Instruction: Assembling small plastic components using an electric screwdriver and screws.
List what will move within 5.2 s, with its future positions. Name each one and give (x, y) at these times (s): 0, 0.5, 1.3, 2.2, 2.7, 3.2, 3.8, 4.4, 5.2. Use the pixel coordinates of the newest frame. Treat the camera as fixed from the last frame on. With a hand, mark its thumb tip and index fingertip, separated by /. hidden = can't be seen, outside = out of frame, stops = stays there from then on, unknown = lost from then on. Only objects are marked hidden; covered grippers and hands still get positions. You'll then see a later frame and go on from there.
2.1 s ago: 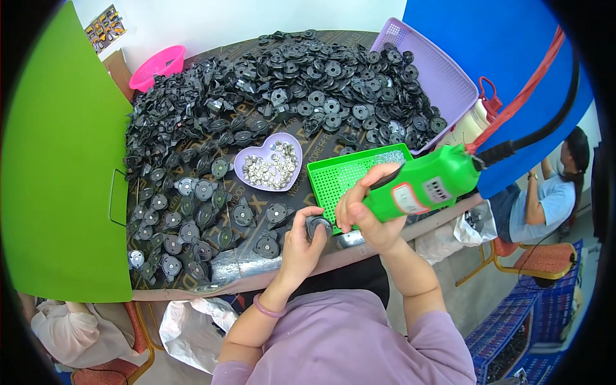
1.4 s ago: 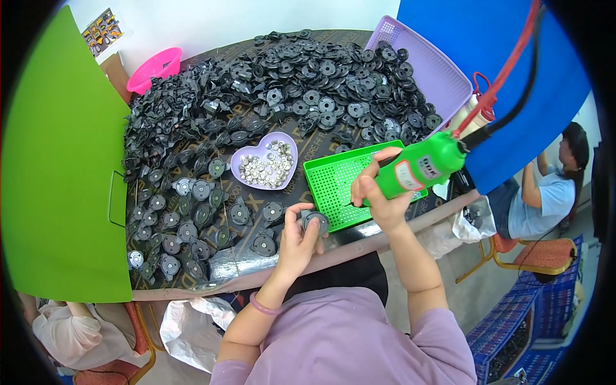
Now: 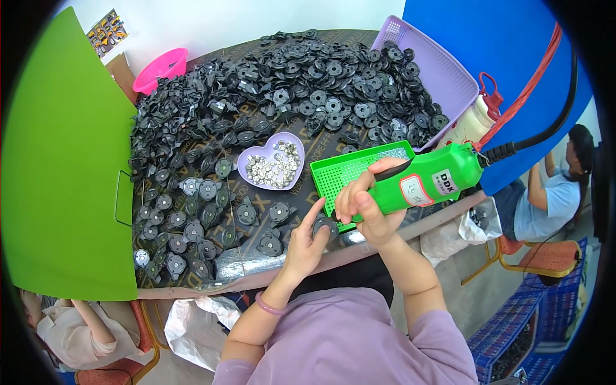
green electric screwdriver: (420, 186) (393, 182) (426, 186) (395, 182) (448, 205) (400, 216) (460, 211) (465, 189) (408, 174)
black round plastic component: (325, 229) (324, 237) (315, 223) (314, 225) (318, 223) (315, 226) (315, 237) hidden hidden
black round plastic component: (269, 244) (269, 244) (269, 244) (269, 244) (269, 244) (269, 244) (269, 244) (269, 244) (293, 247)
left hand: (325, 228)/(320, 199) (322, 231)/(304, 196) (316, 221)/(304, 211) (316, 219)/(318, 209) (317, 218)/(323, 207) (316, 220)/(321, 209) (308, 235)/(318, 227) (219, 327)/(208, 323) (293, 249)/(283, 246)
right hand: (359, 193)/(373, 166) (331, 208)/(346, 178) (371, 193)/(387, 170) (346, 194)/(360, 173) (390, 209)/(405, 180) (332, 226)/(351, 200) (408, 229)/(414, 182) (437, 187)/(439, 160) (361, 185)/(375, 164)

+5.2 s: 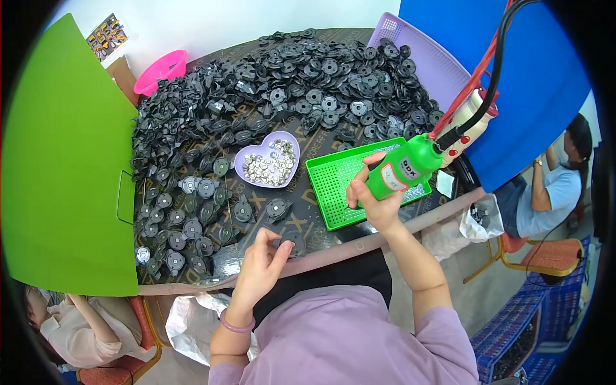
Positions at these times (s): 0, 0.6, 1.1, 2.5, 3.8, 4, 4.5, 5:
green electric screwdriver: (400, 170) (439, 177) (403, 195) (410, 189) (392, 206) (385, 217) (409, 186) (410, 193)
black round plastic component: (288, 244) (309, 226) (309, 225) (312, 227) (313, 226) (313, 229) (308, 235) (303, 233)
left hand: (288, 247)/(278, 243) (312, 224)/(313, 219) (310, 223)/(311, 221) (316, 227)/(318, 218) (318, 230)/(318, 219) (320, 233)/(317, 221) (318, 231)/(308, 220) (303, 225)/(306, 220)
right hand: (353, 182)/(368, 160) (384, 184)/(396, 158) (342, 207)/(358, 177) (357, 199)/(373, 175) (328, 215)/(345, 187) (319, 226)/(339, 199) (361, 195)/(377, 170) (357, 202)/(372, 178)

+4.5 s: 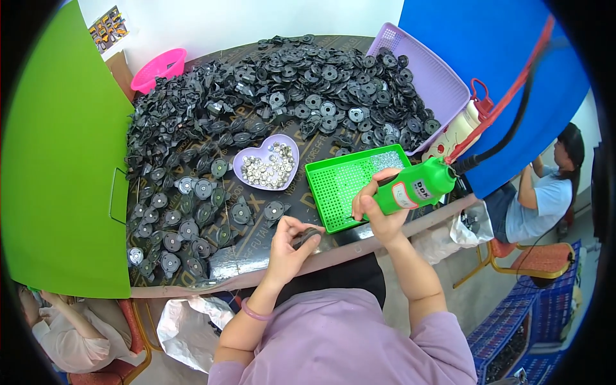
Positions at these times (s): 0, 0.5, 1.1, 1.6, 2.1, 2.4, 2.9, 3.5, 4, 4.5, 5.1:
green electric screwdriver: (409, 190) (410, 197) (412, 198) (437, 198) (398, 223) (397, 225) (388, 232) (460, 226) (430, 195) (411, 194) (396, 193)
black round plastic component: (274, 211) (274, 211) (274, 211) (274, 211) (274, 211) (274, 211) (274, 211) (274, 211) (277, 211) (283, 243) (308, 230)
left hand: (317, 234)/(307, 224) (302, 228)/(304, 223) (304, 230)/(306, 226) (294, 222)/(307, 223) (304, 225)/(308, 225) (307, 226)/(308, 222) (305, 226)/(308, 221) (211, 333)/(196, 327) (285, 227)/(275, 207) (293, 243)/(287, 224) (312, 226)/(314, 222)
right hand: (362, 198)/(378, 175) (359, 205)/(373, 182) (361, 206)/(376, 184) (390, 206)/(400, 178) (336, 233)/(354, 204) (334, 235)/(353, 207) (330, 243)/(348, 212) (442, 237)/(444, 201) (394, 193)/(409, 172) (367, 199)/(381, 178) (352, 199)/(367, 181)

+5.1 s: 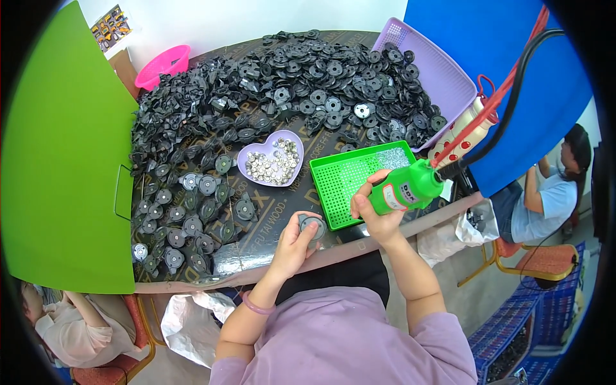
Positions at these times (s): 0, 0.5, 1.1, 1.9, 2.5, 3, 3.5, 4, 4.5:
green electric screwdriver: (400, 191) (422, 213) (407, 217) (429, 187) (404, 189) (438, 194) (398, 209) (391, 210) (422, 202)
right hand: (356, 197)/(371, 178) (372, 217)/(385, 187) (349, 222)/(370, 193) (385, 191)/(400, 164) (359, 193)/(375, 173) (389, 199)/(400, 168) (338, 218)/(357, 189) (326, 222)/(348, 192) (372, 211)/(384, 180)

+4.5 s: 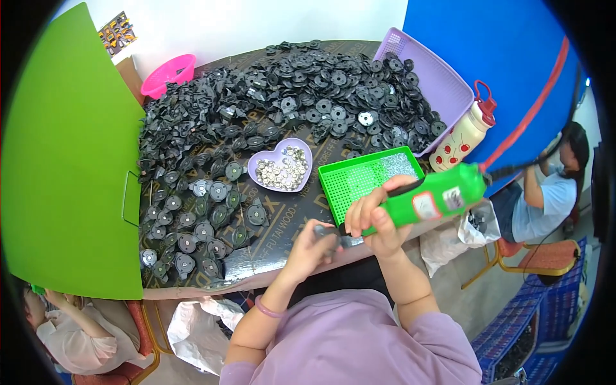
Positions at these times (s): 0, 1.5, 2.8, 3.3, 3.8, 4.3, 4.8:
green electric screwdriver: (427, 200) (438, 185) (400, 231) (477, 233) (469, 236) (437, 194) (428, 196)
black round plastic component: (257, 214) (257, 214) (257, 214) (257, 214) (257, 214) (286, 209) (315, 230)
left hand: (331, 233)/(328, 226) (313, 221)/(313, 217) (323, 226)/(324, 220) (246, 324)/(240, 316) (245, 234)/(250, 213) (286, 219)/(286, 204) (313, 222)/(312, 220)
right hand: (382, 210)/(392, 182) (391, 188)/(404, 164) (349, 239)/(367, 212) (458, 241)/(464, 201) (437, 245)/(449, 207) (399, 198)/(411, 174) (384, 203)/(398, 180)

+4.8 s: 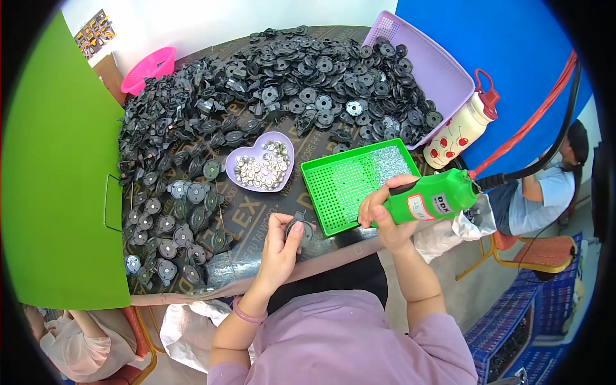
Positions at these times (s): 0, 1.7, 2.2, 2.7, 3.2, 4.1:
green electric screwdriver: (424, 199) (412, 226) (451, 219) (418, 199) (455, 214) (389, 228)
black round plastic component: (299, 231) (308, 230) (305, 226) (308, 227) (312, 232) (307, 232)
left hand: (297, 222)/(296, 219) (304, 225)/(306, 219) (307, 223)/(306, 215) (312, 228)/(310, 215) (319, 235)/(314, 217) (318, 232)/(310, 217)
right hand: (373, 207)/(390, 180) (353, 234)/(373, 198) (390, 222)/(404, 183) (367, 203)/(385, 179) (402, 216)/(416, 182) (325, 234)/(345, 203)

